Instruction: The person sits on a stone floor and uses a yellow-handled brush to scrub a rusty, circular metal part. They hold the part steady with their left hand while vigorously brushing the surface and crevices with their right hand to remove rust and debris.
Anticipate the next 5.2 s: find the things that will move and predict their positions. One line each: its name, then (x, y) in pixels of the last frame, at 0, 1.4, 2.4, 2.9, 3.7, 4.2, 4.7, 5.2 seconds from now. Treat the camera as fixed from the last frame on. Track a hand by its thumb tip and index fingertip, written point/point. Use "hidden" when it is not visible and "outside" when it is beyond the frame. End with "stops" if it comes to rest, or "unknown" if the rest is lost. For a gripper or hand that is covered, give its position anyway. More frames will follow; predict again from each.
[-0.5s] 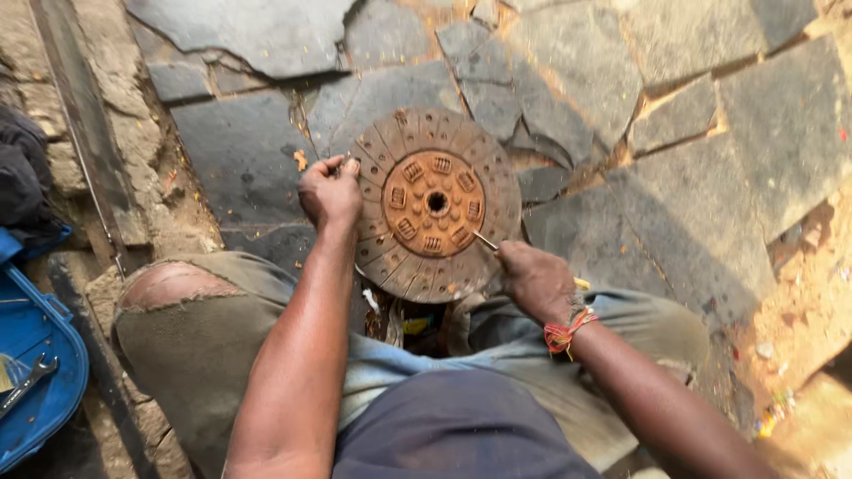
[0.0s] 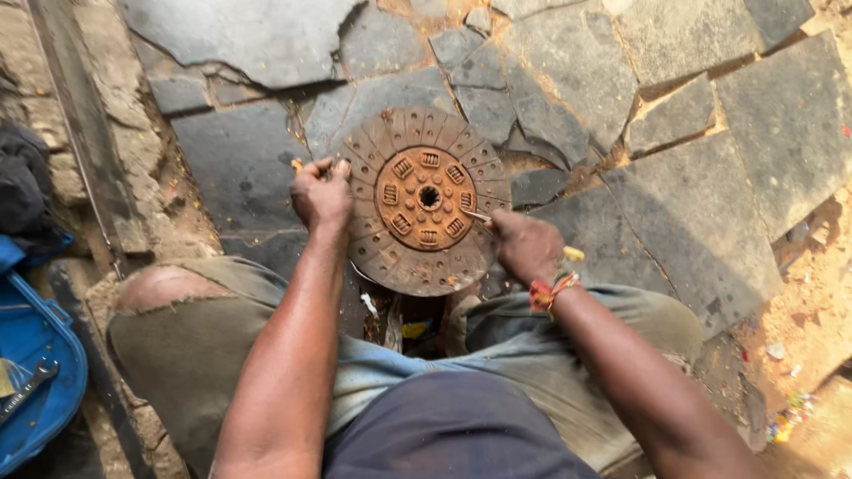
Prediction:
rusty circular clutch disc: (426, 200) (423, 194) (420, 195) (420, 186) (468, 111) (418, 240) (415, 225) (414, 221)
yellow-handled scraping tool: (523, 234) (529, 223) (516, 246) (523, 271) (577, 200) (514, 243) (509, 238) (516, 217)
left hand: (345, 165)/(330, 163) (356, 168)/(330, 166) (351, 168)/(335, 170) (349, 168)/(332, 174) (282, 113)/(327, 120) (326, 177)/(329, 172) (322, 175)/(326, 197) (332, 173)/(328, 184)
right hand: (489, 226)/(498, 233) (486, 219)/(500, 222) (473, 228)/(478, 230) (459, 255)/(464, 252) (638, 150)/(588, 168) (507, 202)/(504, 206) (498, 199)/(496, 211) (506, 189)/(510, 201)

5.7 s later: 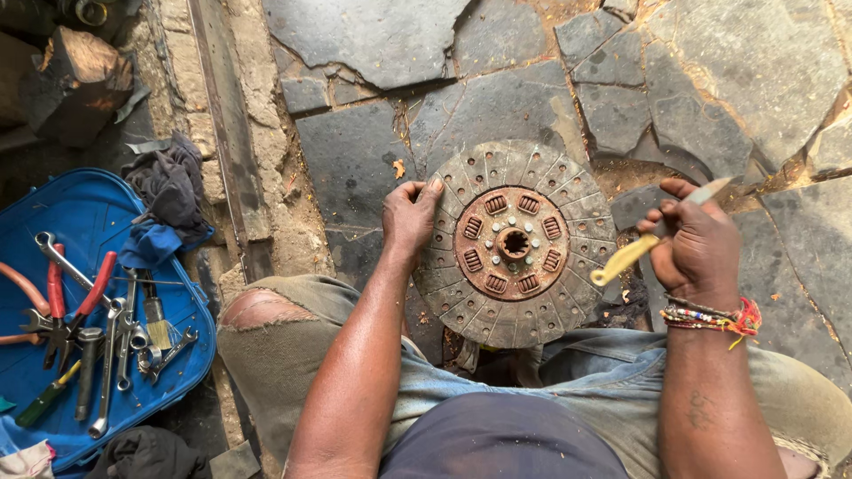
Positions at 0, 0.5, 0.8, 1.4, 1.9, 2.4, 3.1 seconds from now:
yellow-handled scraping tool: (659, 233) (620, 232) (642, 236) (648, 241) (606, 227) (616, 194) (685, 268)
left hand: (439, 183)/(435, 192) (442, 184)/(435, 194) (441, 187)/(434, 194) (453, 193)/(434, 191) (458, 197)/(423, 190) (455, 194)/(424, 189) (443, 184)/(419, 181)
right hand: (671, 204)/(669, 185) (617, 212)/(625, 185) (650, 210)/(640, 179) (596, 220)/(586, 209) (564, 222)/(562, 216) (574, 208)/(580, 211) (608, 248)/(601, 256)

